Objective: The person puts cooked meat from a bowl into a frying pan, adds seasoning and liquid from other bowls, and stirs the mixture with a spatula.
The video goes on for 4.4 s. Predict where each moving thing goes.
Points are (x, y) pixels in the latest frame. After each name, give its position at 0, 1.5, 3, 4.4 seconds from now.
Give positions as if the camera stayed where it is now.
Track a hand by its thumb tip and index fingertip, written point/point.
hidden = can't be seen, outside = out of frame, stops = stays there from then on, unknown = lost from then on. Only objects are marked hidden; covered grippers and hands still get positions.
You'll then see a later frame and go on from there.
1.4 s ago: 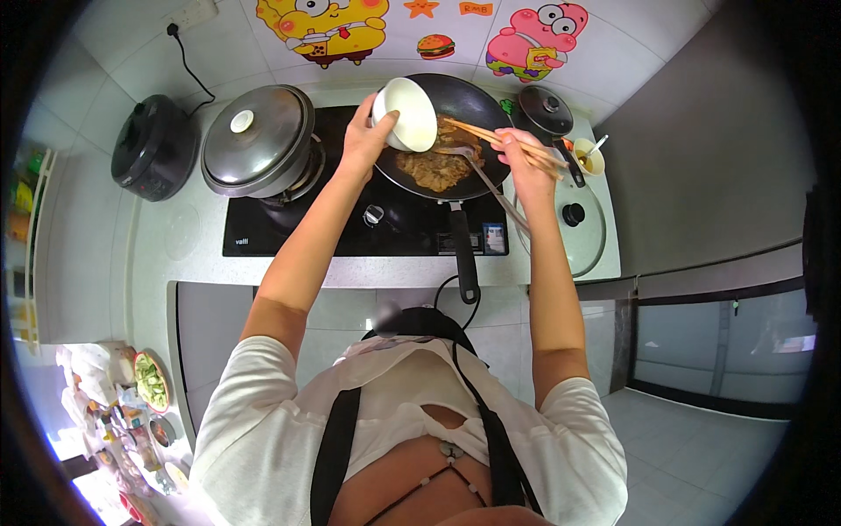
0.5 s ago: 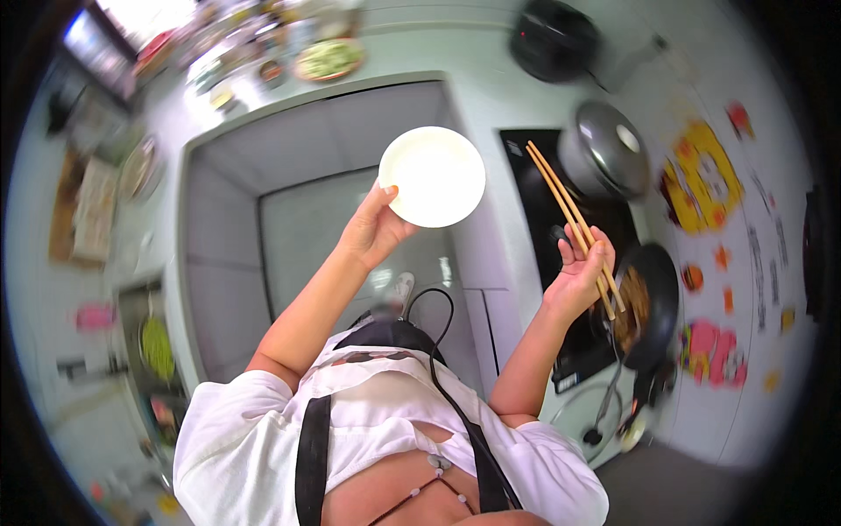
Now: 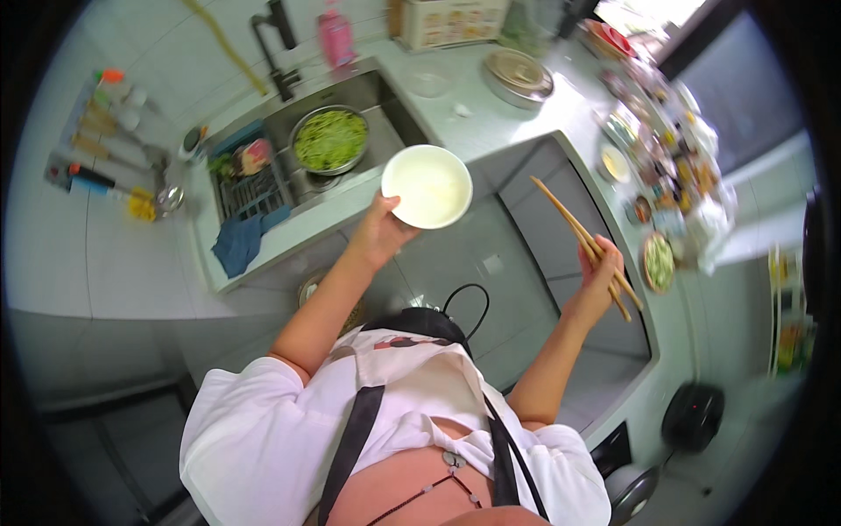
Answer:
white bowl: (427, 187) (294, 89) (438, 143) outside
pair of wooden chopsticks: (586, 245) hidden (575, 198) outside
left hand: (397, 199)/(409, 182) (285, 98)/(280, 102) (406, 139)/(419, 127) outside
right hand: (612, 251)/(599, 242) (301, 72)/(307, 70) (614, 212)/(599, 202) outside

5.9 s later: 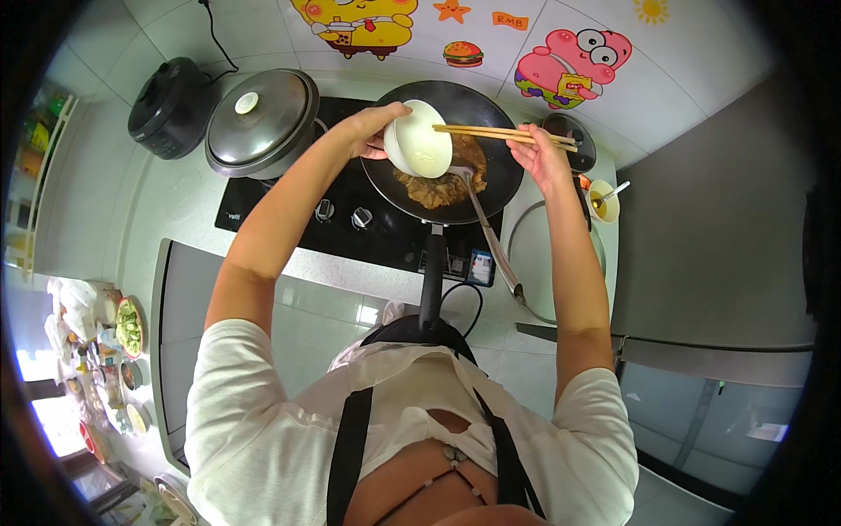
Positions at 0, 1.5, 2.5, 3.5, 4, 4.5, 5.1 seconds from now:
white bowl: (419, 138) (473, 169) (445, 115) (335, 176) (174, 278) (151, 272) (135, 268)
pair of wooden chopsticks: (505, 134) (544, 153) (547, 186) (457, 190) (194, 264) (156, 264) (142, 257)
left hand: (410, 110)/(407, 123) (441, 147)/(469, 157) (442, 136)/(441, 89) (303, 175)/(322, 163) (184, 283)/(192, 272) (170, 282)/(170, 274) (153, 280)/(153, 278)
right hand: (532, 128)/(519, 131) (555, 137)/(544, 138) (554, 178)/(547, 174) (478, 193)/(477, 181) (215, 263)/(209, 256) (172, 271)/(162, 267) (159, 267)/(146, 262)

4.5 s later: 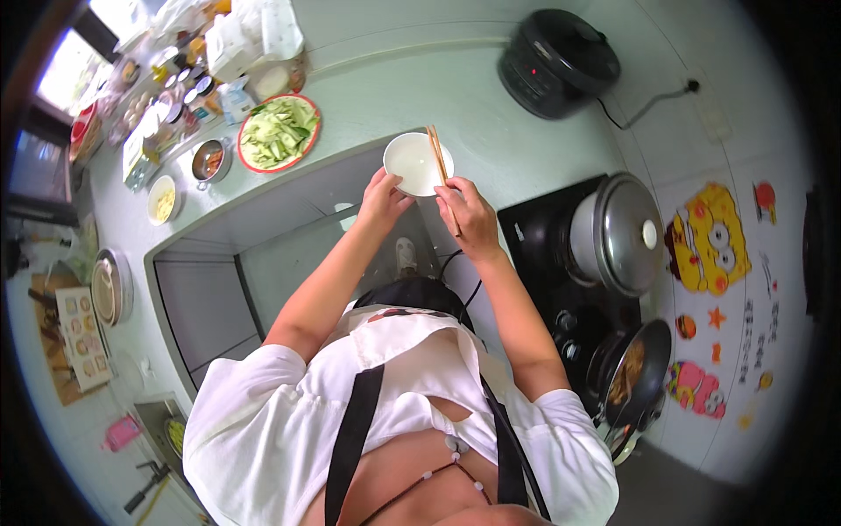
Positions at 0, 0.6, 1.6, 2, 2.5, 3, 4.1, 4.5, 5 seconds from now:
white bowl: (417, 164) (368, 103) stops
pair of wooden chopsticks: (443, 178) (395, 112) (378, 102) stops
metal spatula: (623, 405) (623, 405) (623, 405) (623, 405) (609, 423) (623, 437) (622, 373) (631, 424) (634, 430)
left hand: (399, 179)/(398, 164) (356, 128)/(351, 120) (309, 175)/(316, 165) (419, 228)/(421, 233) (521, 378)/(519, 388) (533, 361)/(529, 369) (542, 381)/(540, 388) (531, 404)/(530, 407) (531, 393)/(530, 397)
right hand: (442, 202)/(443, 188) (399, 146)/(393, 123) (446, 206)/(454, 188) (536, 389)/(533, 391) (595, 452)/(613, 452) (613, 474)/(622, 467) (615, 411)/(618, 406) (629, 458)/(637, 455) (636, 459)/(638, 460)

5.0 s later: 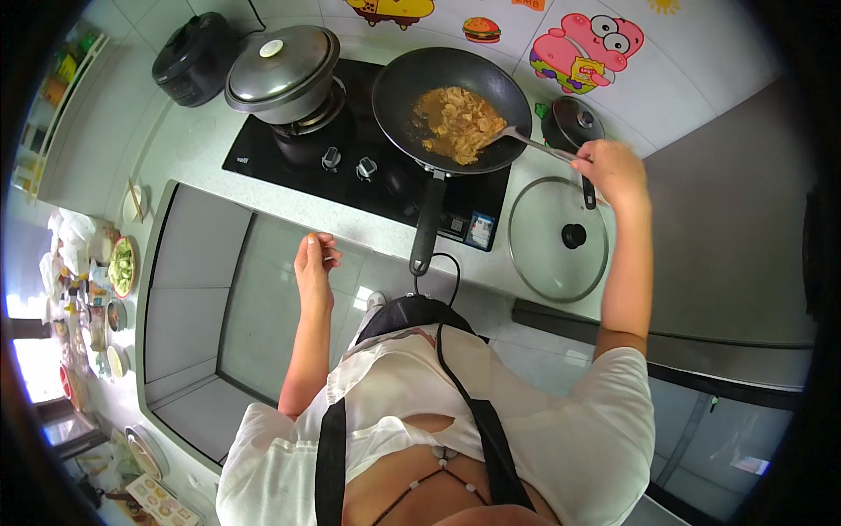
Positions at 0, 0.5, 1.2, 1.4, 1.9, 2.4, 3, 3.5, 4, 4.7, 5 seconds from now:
metal spatula: (539, 146) (474, 112) (521, 168) (502, 140) (469, 123) (528, 150) (509, 126) (506, 143) (527, 149) (512, 121) (494, 122)
left hand: (311, 236)/(330, 241) (290, 219)/(308, 223) (310, 209)/(327, 215) (311, 214)/(327, 219) (296, 234)/(313, 237) (306, 228)/(322, 233) (301, 228)/(318, 231) (307, 223)/(323, 227) (310, 226)/(326, 230) unknown
right hand: (579, 164)/(588, 161) (494, 144)/(500, 133) (570, 201)/(577, 192) (529, 175)/(535, 165) (490, 151)/(494, 139) (576, 189)/(574, 168) (540, 159)/(541, 143) (544, 182)/(544, 167) (568, 183)/(571, 170) (561, 146)/(558, 129) (519, 143)/(523, 134)

